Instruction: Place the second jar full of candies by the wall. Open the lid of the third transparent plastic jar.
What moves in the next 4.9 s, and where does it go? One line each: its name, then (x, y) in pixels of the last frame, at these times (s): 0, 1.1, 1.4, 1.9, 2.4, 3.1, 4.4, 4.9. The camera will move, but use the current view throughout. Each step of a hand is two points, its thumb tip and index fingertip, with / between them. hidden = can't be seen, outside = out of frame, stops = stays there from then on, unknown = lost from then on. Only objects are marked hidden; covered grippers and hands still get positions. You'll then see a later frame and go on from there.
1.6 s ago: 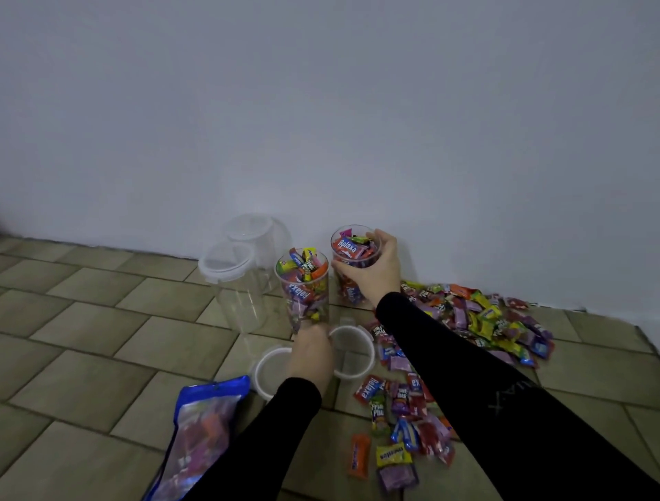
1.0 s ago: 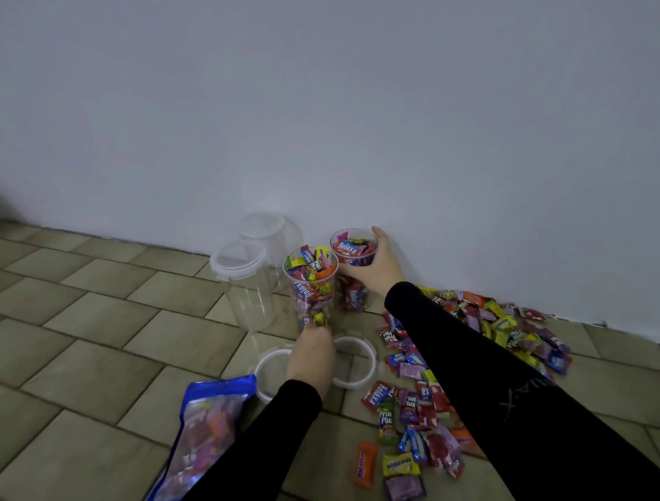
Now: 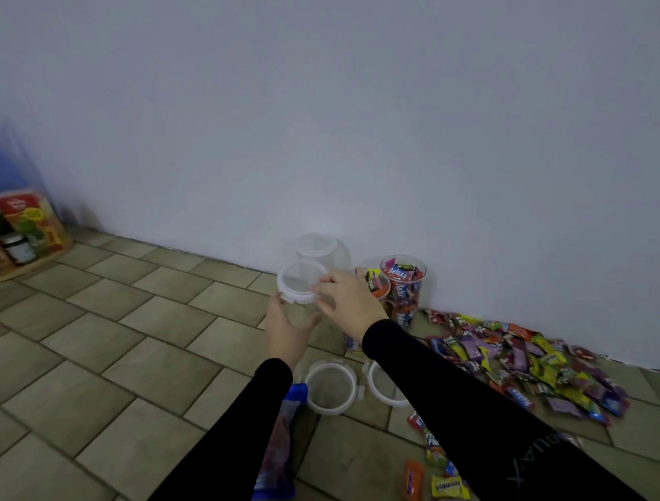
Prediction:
transparent plastic jar: (302, 303) (572, 453) outside outside outside outside outside outside
round white-rimmed clear lid: (302, 280) (580, 400) outside outside outside outside outside outside
left hand: (323, 311)/(288, 288) (613, 468)/(516, 373) outside/(631, 456) outside/(639, 484) outside/(626, 477) outside/(626, 476) outside unknown
right hand: (318, 293)/(313, 283) (625, 439)/(603, 407) outside outside outside (654, 448)/(645, 463) outside unknown

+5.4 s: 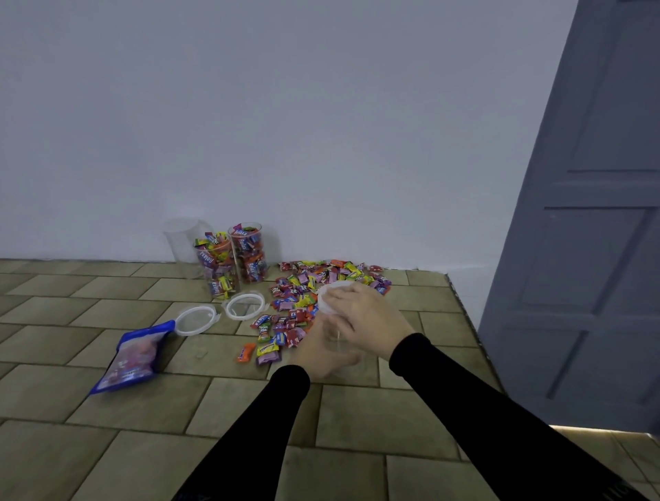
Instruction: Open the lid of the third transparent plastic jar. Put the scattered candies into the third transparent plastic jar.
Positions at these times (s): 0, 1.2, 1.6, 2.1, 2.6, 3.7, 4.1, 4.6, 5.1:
round white-rimmed clear lid: (339, 297) (393, 361) stops
handful of wrapped candies: hidden hidden hidden hidden hidden (275, 316) (267, 289) (294, 262) (320, 257)
handful of wrapped candies: hidden hidden hidden hidden hidden (308, 299) (303, 262) (348, 239) (375, 247)
left hand: (359, 356)/(329, 317) (362, 362)/(340, 324) (336, 375)/(328, 327) (269, 350)/(254, 334) (284, 335)/(277, 309) (273, 317)/(275, 309) (273, 285)/(271, 285) (303, 254)/(302, 255) (332, 249)/(329, 248)
right hand: (322, 312)/(325, 297) (416, 347)/(419, 359) (363, 355)/(367, 362) (280, 361)/(274, 349) (283, 319)/(291, 304) (296, 298)/(295, 293) (284, 257)/(285, 255) (344, 223)/(340, 227) (387, 233)/(376, 238)

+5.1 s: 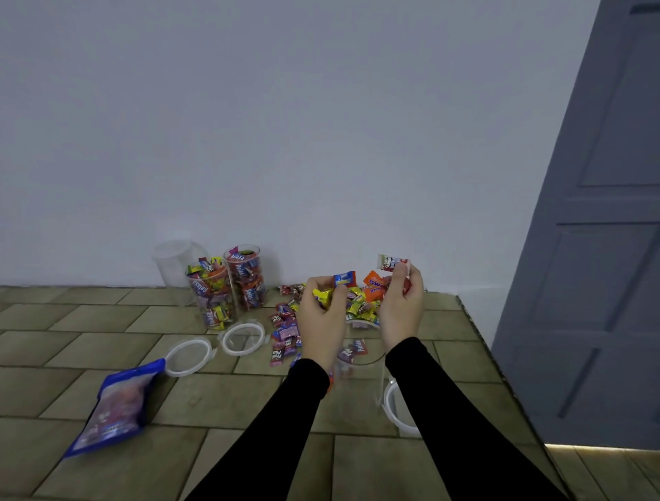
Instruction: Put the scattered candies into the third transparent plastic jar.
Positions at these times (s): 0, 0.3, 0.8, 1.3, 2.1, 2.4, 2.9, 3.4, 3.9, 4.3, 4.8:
handful of wrapped candies: (329, 292) (332, 296) (333, 303) (352, 394) (352, 394) hidden hidden hidden hidden hidden hidden
handful of wrapped candies: (388, 277) (381, 278) (377, 281) (378, 282) (364, 293) (366, 302) (374, 295) (354, 387) hidden hidden hidden
left hand: (342, 283)/(340, 282) (338, 290)/(341, 299) (349, 305)/(355, 302) (328, 287)/(337, 283) (319, 302)/(365, 328) (321, 303)/(363, 328) (320, 304)/(363, 328) (327, 304)/(365, 329) (333, 307)/(335, 315) (323, 295)/(317, 289) (314, 286)/(306, 284)
right hand: (403, 264)/(390, 269) (394, 263)/(384, 268) (390, 264)/(378, 274) (390, 264)/(378, 276) (361, 274)/(356, 295) (351, 282)/(348, 292) (357, 296)/(353, 287) (364, 279)/(354, 283) (359, 296)/(355, 302) (345, 297)/(345, 294) (320, 293)/(323, 288)

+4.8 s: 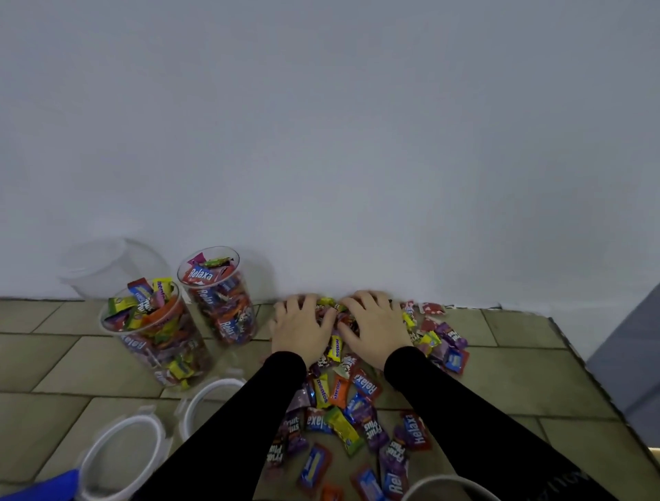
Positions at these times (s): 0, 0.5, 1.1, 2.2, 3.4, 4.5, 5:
handful of wrapped candies: hidden hidden (327, 344) (362, 347) (414, 462) outside hidden
handful of wrapped candies: hidden hidden (373, 339) (477, 334) (496, 379) (497, 384) (480, 437)
left hand: (330, 306)/(317, 299) (337, 328)/(326, 325) (337, 339)/(330, 334) (352, 320)/(348, 315) (407, 428)/(426, 456) (376, 446)/(451, 466) (356, 439)/outside
right hand: (341, 322)/(343, 306) (343, 343)/(349, 324) (360, 348)/(357, 329) (501, 307)/(489, 307) (530, 367)/(518, 368) (532, 370)/(518, 379) (493, 482)/(511, 487)

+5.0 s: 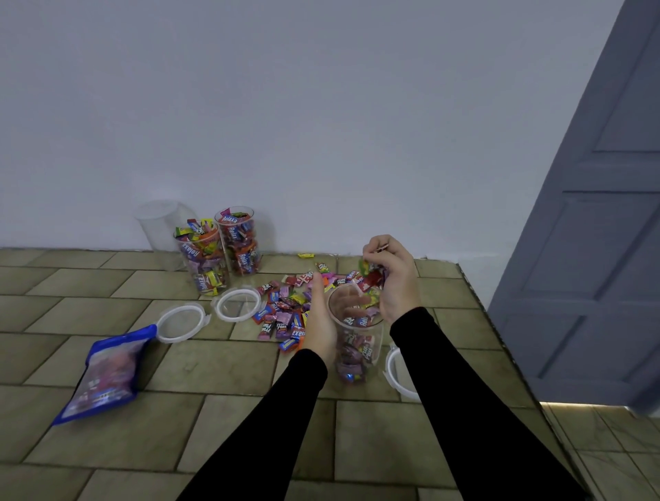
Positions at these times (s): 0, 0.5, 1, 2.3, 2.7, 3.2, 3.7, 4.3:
handful of wrapped candies: (374, 270) (370, 277) (354, 345) hidden hidden hidden hidden hidden
handful of wrapped candies: hidden hidden hidden hidden hidden hidden (326, 280) (330, 244)
handful of wrapped candies: hidden hidden hidden hidden hidden hidden (359, 272) (366, 238)
left hand: (317, 270)/(364, 297) (318, 272)/(364, 294) (319, 273)/(366, 297) (339, 264)/(319, 251) (341, 266)/(332, 260) (342, 270)/(336, 269) (331, 273)/(324, 279) (332, 238)/(330, 238)
right hand: (365, 258)/(369, 255) (362, 262)/(363, 262) (362, 256)/(359, 254) (352, 269)/(363, 255) (347, 271)/(357, 271) (345, 278)/(351, 269) (347, 265)/(354, 274) (357, 223)/(356, 238)

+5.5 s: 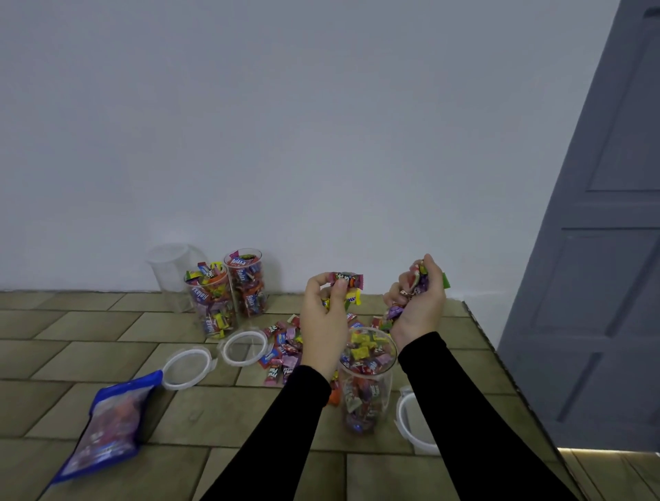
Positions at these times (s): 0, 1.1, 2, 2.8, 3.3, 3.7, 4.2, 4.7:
handful of wrapped candies: (343, 290) (350, 327) (364, 387) hidden hidden hidden hidden hidden
handful of wrapped candies: (415, 285) (409, 295) (402, 296) (388, 295) (378, 309) (364, 362) stops
left hand: (341, 275)/(339, 275) (347, 309)/(353, 303) (324, 315)/(377, 337) (330, 316)/(373, 337) (333, 313)/(374, 334) (324, 313)/(369, 332) (356, 348)/(347, 320) (363, 330)/(348, 320)
right hand: (421, 257)/(410, 277) (419, 270)/(409, 286) (404, 265)/(398, 284) (375, 298)/(389, 290) (377, 281)/(370, 287) (377, 260)/(372, 271) (372, 333)/(385, 324) (367, 327)/(372, 316)

